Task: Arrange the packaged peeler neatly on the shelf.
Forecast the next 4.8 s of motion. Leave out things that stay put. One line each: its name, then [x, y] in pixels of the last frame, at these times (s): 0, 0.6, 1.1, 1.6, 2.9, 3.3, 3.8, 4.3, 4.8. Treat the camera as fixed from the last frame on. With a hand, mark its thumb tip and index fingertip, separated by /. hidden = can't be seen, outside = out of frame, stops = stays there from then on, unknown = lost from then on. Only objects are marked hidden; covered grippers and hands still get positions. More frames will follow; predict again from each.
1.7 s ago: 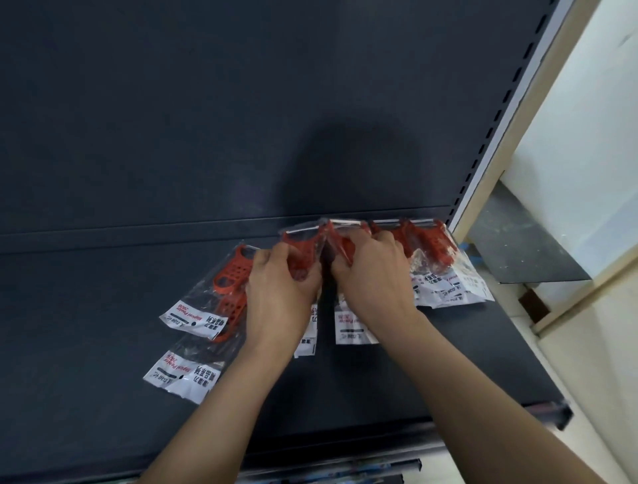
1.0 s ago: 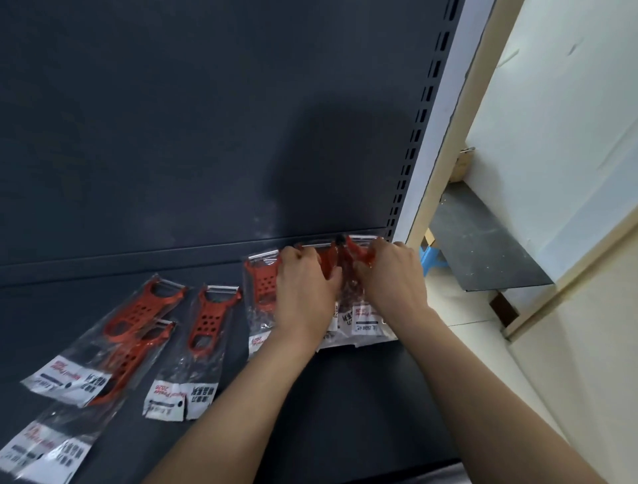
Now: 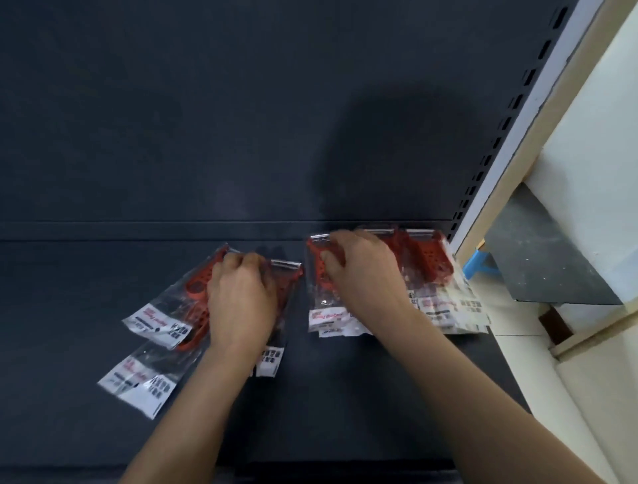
packaged red peeler: [279, 309] [255, 311] [317, 266] [383, 265] [383, 270] [389, 265] [389, 265] hidden hidden
packaged red peeler: [189, 294] [189, 292] [264, 263] [331, 274] [343, 273] [341, 265] stops
packaged red peeler: [169, 354] [169, 354] [169, 354] [169, 354] [169, 354] [169, 354] [215, 329] [379, 270] [435, 267]
left hand: [256, 278]/[259, 266] [194, 288]/[182, 282] [276, 251]/[261, 243] [329, 242]/[306, 245] [335, 243]/[325, 234] [245, 279]/[237, 263] [231, 296]/[222, 281] [398, 228]/[377, 233] [434, 213]/[416, 228]
right hand: [326, 246]/[330, 237] [253, 301]/[269, 277] [313, 259]/[327, 243] [378, 251]/[388, 240] [372, 243]/[384, 240] [284, 259]/[286, 243] [268, 272]/[274, 258] [424, 244]/[426, 252] [448, 232]/[438, 231]

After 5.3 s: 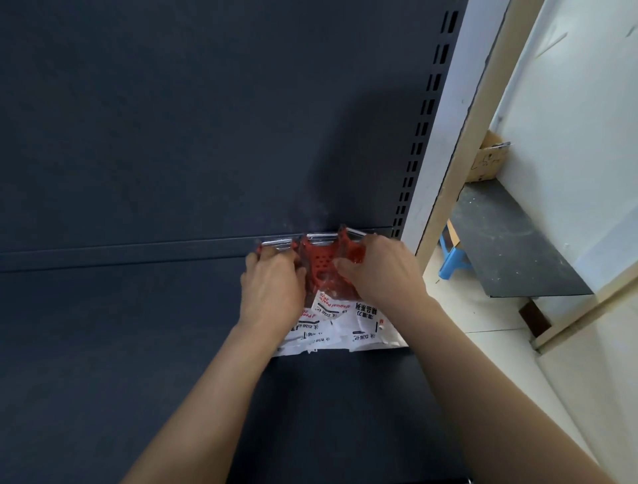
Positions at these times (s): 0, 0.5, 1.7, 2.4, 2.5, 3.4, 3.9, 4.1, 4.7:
left hand: [301, 266]/[299, 266] [277, 263]/[291, 263] [282, 262]/[274, 258] [148, 311]/[149, 293] [77, 342]/[81, 325] outside outside outside outside
right hand: [336, 254]/[355, 259] [362, 258]/[370, 264] [354, 266]/[374, 273] [221, 301]/[240, 280] [156, 327]/[180, 295] outside outside outside outside

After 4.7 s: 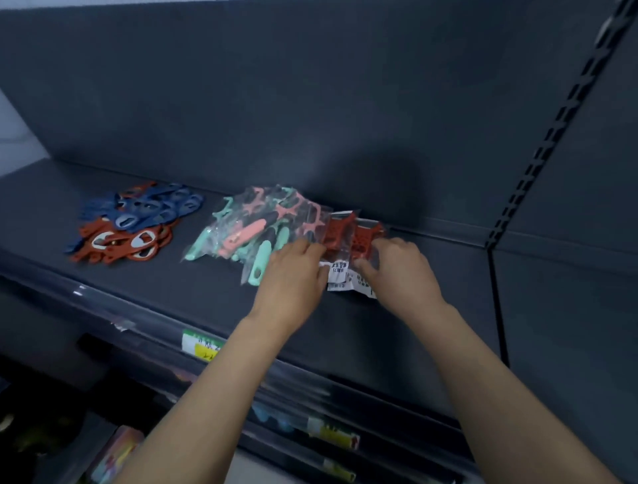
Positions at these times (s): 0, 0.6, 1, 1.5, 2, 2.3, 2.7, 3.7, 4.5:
bunch of packaged red peelers: [339, 245] [332, 240] [341, 256] [351, 263] [349, 260] [335, 229] [369, 260] outside outside
bunch of packaged red peelers: [365, 254] [375, 254] [404, 275] [420, 285] [418, 292] [417, 288] [443, 298] outside outside
left hand: [324, 261]/[320, 249] [330, 233]/[339, 221] [352, 254]/[344, 233] [347, 265]/[346, 240] [353, 256]/[351, 242] [348, 222]/[339, 209] [372, 252]/[372, 226] outside outside
right hand: [357, 257]/[375, 260] [361, 247]/[363, 229] [386, 254]/[407, 235] [415, 256]/[437, 242] [399, 273]/[436, 254] [399, 264]/[438, 236] [428, 276]/[470, 244] outside outside

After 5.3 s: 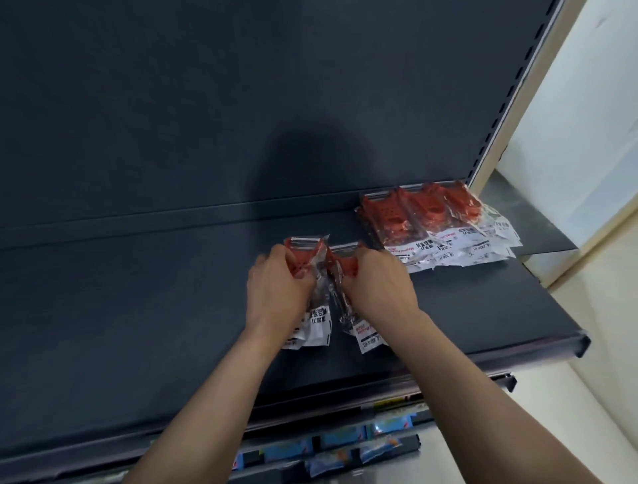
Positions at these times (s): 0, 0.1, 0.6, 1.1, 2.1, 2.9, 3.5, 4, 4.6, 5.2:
bunch of packaged red peelers: [307, 287] [306, 279] [376, 233] [401, 214] [393, 216] [393, 216] hidden hidden hidden hidden
bunch of packaged red peelers: [354, 291] [352, 286] [422, 237] [436, 211] stops
packaged red peeler: hidden hidden [297, 294] [297, 294] [297, 294] [308, 261] [399, 210] stops
packaged red peeler: hidden hidden [361, 307] [361, 307] [361, 307] [353, 269] [475, 202] [462, 208] [466, 208] [471, 208]
left hand: [312, 265]/[300, 263] [317, 254]/[303, 253] [383, 215]/[366, 210] [406, 199]/[390, 200] [328, 231]/[324, 225] [317, 253]/[313, 242] [409, 192]/[396, 202] [412, 187]/[390, 189] [393, 195]/[379, 196] [393, 190]/[381, 193]
right hand: [344, 268]/[357, 268] [341, 259]/[356, 259] [413, 209]/[426, 220] [430, 189]/[437, 197] [380, 209]/[379, 213] [337, 258]/[347, 244] [468, 182]/[473, 196] [449, 184]/[456, 196] [453, 185]/[461, 183] [457, 192]/[467, 197]

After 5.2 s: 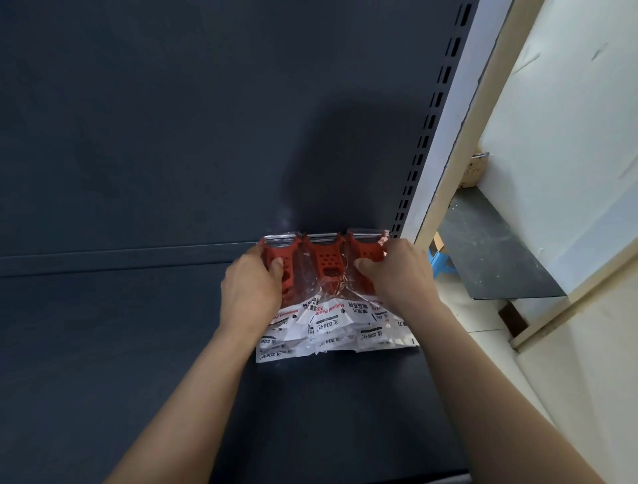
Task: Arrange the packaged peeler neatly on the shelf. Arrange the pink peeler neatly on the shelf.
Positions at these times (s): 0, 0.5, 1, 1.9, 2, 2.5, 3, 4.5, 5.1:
left hand: [276, 253]/[270, 252] [275, 248]/[268, 248] [229, 271]/[228, 257] outside outside unknown
right hand: [360, 256]/[374, 262] [362, 244]/[379, 246] [287, 270]/[297, 255] outside outside unknown

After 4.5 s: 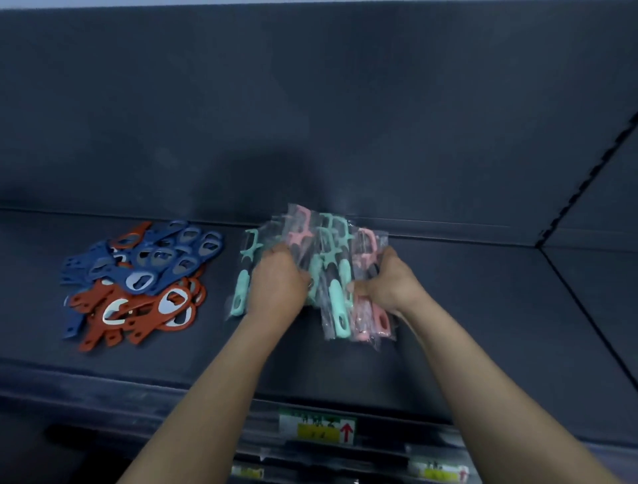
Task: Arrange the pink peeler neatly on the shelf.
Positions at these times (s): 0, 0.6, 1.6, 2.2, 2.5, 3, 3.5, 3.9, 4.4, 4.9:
bunch of bagged pink peelers: [292, 250] [281, 257] [383, 267] [387, 275] [387, 283] [432, 293] [549, 305] outside outside outside
bunch of bagged pink peelers: [369, 284] [388, 280] [434, 289] [434, 294] [434, 297] [508, 316] outside outside outside outside
left hand: [294, 265]/[286, 255] [285, 265]/[276, 271] [386, 269]/[376, 269] [403, 281]/[400, 280] [394, 289]/[393, 287] [431, 299]/[413, 274] [564, 321]/[561, 320] outside outside outside
right hand: [349, 285]/[373, 255] [386, 268]/[402, 252] [425, 283]/[429, 282] [421, 277]/[433, 285] [425, 293]/[429, 289] [497, 309]/[502, 299] outside outside outside outside

